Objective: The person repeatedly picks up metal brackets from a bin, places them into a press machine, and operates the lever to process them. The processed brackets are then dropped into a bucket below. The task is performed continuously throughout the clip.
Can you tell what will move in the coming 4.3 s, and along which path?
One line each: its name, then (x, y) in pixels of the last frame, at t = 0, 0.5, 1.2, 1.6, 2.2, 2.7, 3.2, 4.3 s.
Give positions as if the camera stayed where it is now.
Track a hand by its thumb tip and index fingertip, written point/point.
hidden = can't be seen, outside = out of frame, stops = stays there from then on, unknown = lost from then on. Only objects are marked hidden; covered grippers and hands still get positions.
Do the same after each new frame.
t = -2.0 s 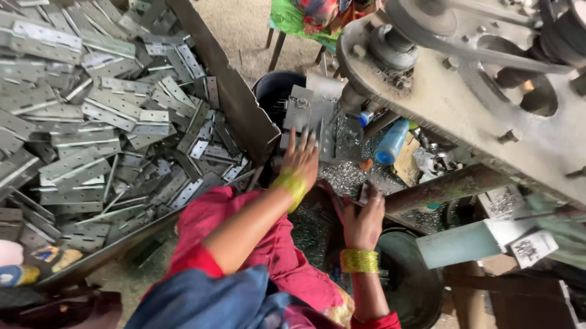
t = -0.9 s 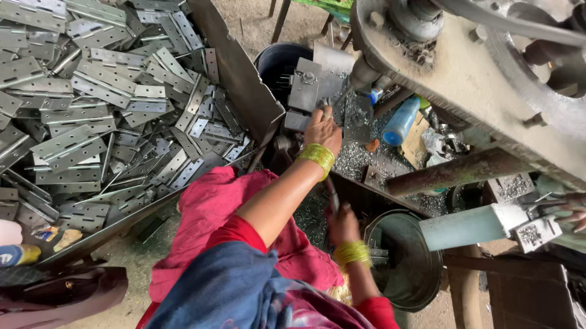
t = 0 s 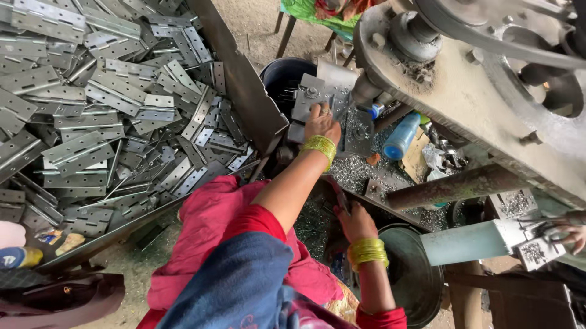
red metal lever handle: (340, 196) (334, 201) (328, 202) (334, 180) (340, 172) (332, 167) (341, 196) (338, 189)
steel hinge bracket: (328, 102) (328, 98) (325, 98) (345, 89) stops
steel hinge bracket: hidden hidden hidden hidden hidden (186, 136) (338, 175) (327, 127)
left hand: (330, 130)/(325, 129) (327, 124)/(324, 109) (333, 108)/(329, 98) (240, 162)/(241, 161) (240, 130)/(237, 129) (195, 145)/(197, 148) (325, 178)/(333, 173) (327, 145)/(319, 150)
right hand: (338, 212)/(348, 213) (332, 215)/(344, 218) (322, 219)/(329, 219) (342, 200)/(353, 196) (348, 182)/(361, 185) (334, 178)/(345, 177) (341, 183)/(338, 194) (334, 206)/(348, 202)

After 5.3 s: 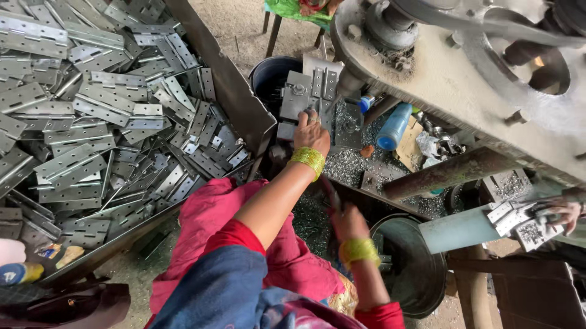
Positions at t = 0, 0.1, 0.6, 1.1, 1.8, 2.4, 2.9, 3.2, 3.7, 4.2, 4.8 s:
red metal lever handle: (331, 195) (327, 203) (330, 200) (332, 196) (334, 181) (338, 182) (332, 193) (327, 197) (330, 194) stops
steel hinge bracket: (319, 116) (319, 114) (316, 106) (317, 101) (314, 120) (323, 122) (319, 123) (313, 119) (313, 104) (313, 98) (320, 92)
left hand: (321, 134)/(314, 135) (322, 132)/(316, 131) (321, 131)/(317, 122) (319, 127)/(316, 114) (309, 141)/(316, 123) (327, 133)/(325, 131) (324, 136)/(316, 138) (320, 141)/(316, 135) (317, 130)/(313, 128) (315, 130)/(314, 118) (297, 148)/(301, 136)
right hand: (333, 210)/(340, 215) (329, 215)/(337, 218) (327, 218)/(336, 218) (333, 211)/(343, 211) (344, 183)/(361, 170) (348, 174)/(372, 161) (329, 209)/(343, 204) (328, 212)/(339, 213) (333, 211)/(343, 211) (333, 210)/(345, 211) (341, 201)/(351, 195)

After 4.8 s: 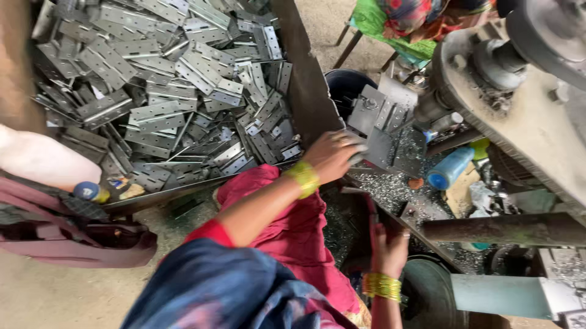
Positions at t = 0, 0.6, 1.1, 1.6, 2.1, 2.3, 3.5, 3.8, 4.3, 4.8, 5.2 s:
red metal lever handle: (372, 212) (386, 189) (384, 188) (385, 188) (381, 187) (380, 191) (359, 219) (372, 207) (368, 211) (376, 203) (387, 207)
steel hinge bracket: hidden hidden hidden (272, 142) (363, 156) (372, 145) (377, 130) (379, 124) (382, 116) (374, 135) (394, 134)
left hand: (353, 159)/(360, 149) (277, 145)/(283, 140) (277, 154)/(288, 138) (277, 147)/(278, 148) (355, 159)/(358, 141) (374, 158)/(367, 153) (378, 152)/(375, 139) (371, 141)/(373, 134) (378, 137)/(377, 126) (367, 161)/(371, 142) (396, 148)/(397, 142)
right hand: (379, 224)/(390, 221) (405, 183)/(415, 184) (401, 189)/(411, 193) (399, 189)/(411, 193) (394, 193)/(401, 195) (391, 198)/(397, 198) (357, 229)/(364, 233) (366, 225)/(379, 227) (363, 227)/(374, 231) (383, 213)/(407, 206) (406, 194)/(444, 189)

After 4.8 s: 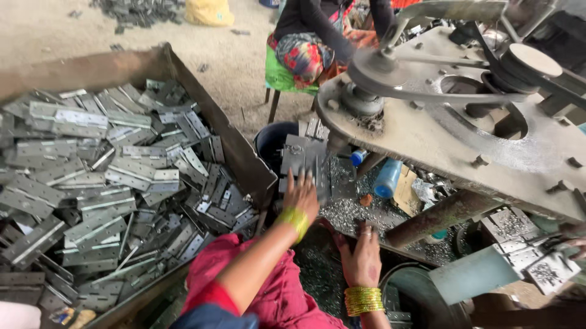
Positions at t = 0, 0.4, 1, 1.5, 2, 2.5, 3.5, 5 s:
red metal lever handle: (335, 235) (342, 236) (335, 229) (337, 248) (336, 243) (337, 243) (334, 253) (343, 239)
steel hinge bracket: (312, 175) (328, 169) (318, 179) (313, 180) (314, 179) (314, 173) (312, 156) (316, 155)
left hand: (315, 200)/(312, 182) (334, 180)/(333, 174) (323, 192)/(313, 192) (320, 195)/(312, 187) (318, 198)/(312, 199) (320, 193)/(314, 196) (321, 175)/(316, 166) (320, 225)/(321, 228)
right hand: (344, 242)/(362, 227) (353, 218)/(379, 203) (338, 232)/(353, 218) (339, 260)/(346, 257) (340, 259)/(348, 257) (339, 258)/(350, 255) (337, 270)/(346, 267) (342, 225)/(344, 222)

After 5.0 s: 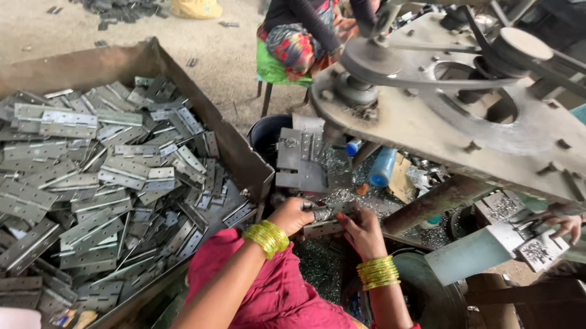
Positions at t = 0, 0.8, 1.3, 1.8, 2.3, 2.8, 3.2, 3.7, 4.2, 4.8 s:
red metal lever handle: (341, 228) (328, 223) (323, 222) (312, 235) (316, 230) (322, 234) (324, 238) (327, 235) (328, 235) (336, 223)
steel hinge bracket: (322, 222) (307, 181) (304, 170) (300, 164) (305, 157) (304, 152) (308, 149) (307, 147) (306, 152) (315, 173)
left hand: (317, 216)/(319, 219) (302, 200)/(302, 196) (303, 185)/(297, 182) (293, 186)/(287, 180) (299, 174)/(297, 166) (302, 172)/(300, 165) (306, 174)/(304, 164) (307, 164)/(304, 152) (303, 181)/(302, 169) (325, 181)/(322, 180)
right hand: (339, 214)/(341, 212) (340, 222)/(344, 218) (325, 233)/(334, 228) (312, 252)/(323, 251) (319, 252)/(329, 249) (322, 258)/(333, 258) (325, 256)/(336, 256) (326, 253)/(337, 251) (329, 248)/(351, 236) (348, 208)/(368, 193)

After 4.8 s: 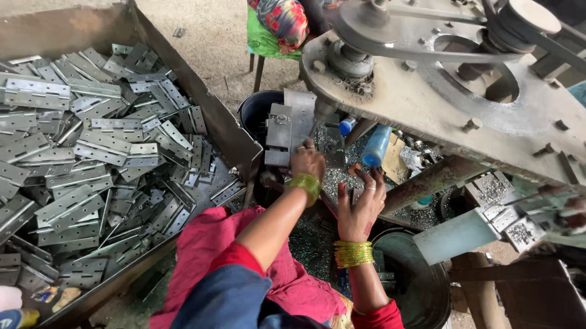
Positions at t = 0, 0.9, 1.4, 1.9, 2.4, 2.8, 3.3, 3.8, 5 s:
red metal lever handle: (328, 201) (323, 214) (325, 210) (325, 213) (322, 220) (328, 215) (331, 190) (336, 189) (325, 201)
steel hinge bracket: (308, 150) (299, 149) (299, 140) (297, 129) (299, 125) stops
steel hinge bracket: hidden hidden hidden hidden hidden hidden (190, 181) (243, 214) (305, 151)
left hand: (318, 159)/(315, 158) (305, 166)/(301, 160) (305, 159)/(301, 160) (305, 148)/(302, 144) (307, 145)/(302, 136) (299, 163)/(303, 148) (196, 191)/(196, 185) (233, 218)/(231, 200) (309, 168)/(302, 170)
right hand: (340, 186)/(361, 171) (324, 230)/(336, 225) (324, 227)/(336, 226) (324, 233)/(334, 231) (326, 238)/(336, 236) (328, 229)/(341, 227) (343, 173)/(350, 169) (255, 227)/(252, 214) (324, 215)/(337, 209)

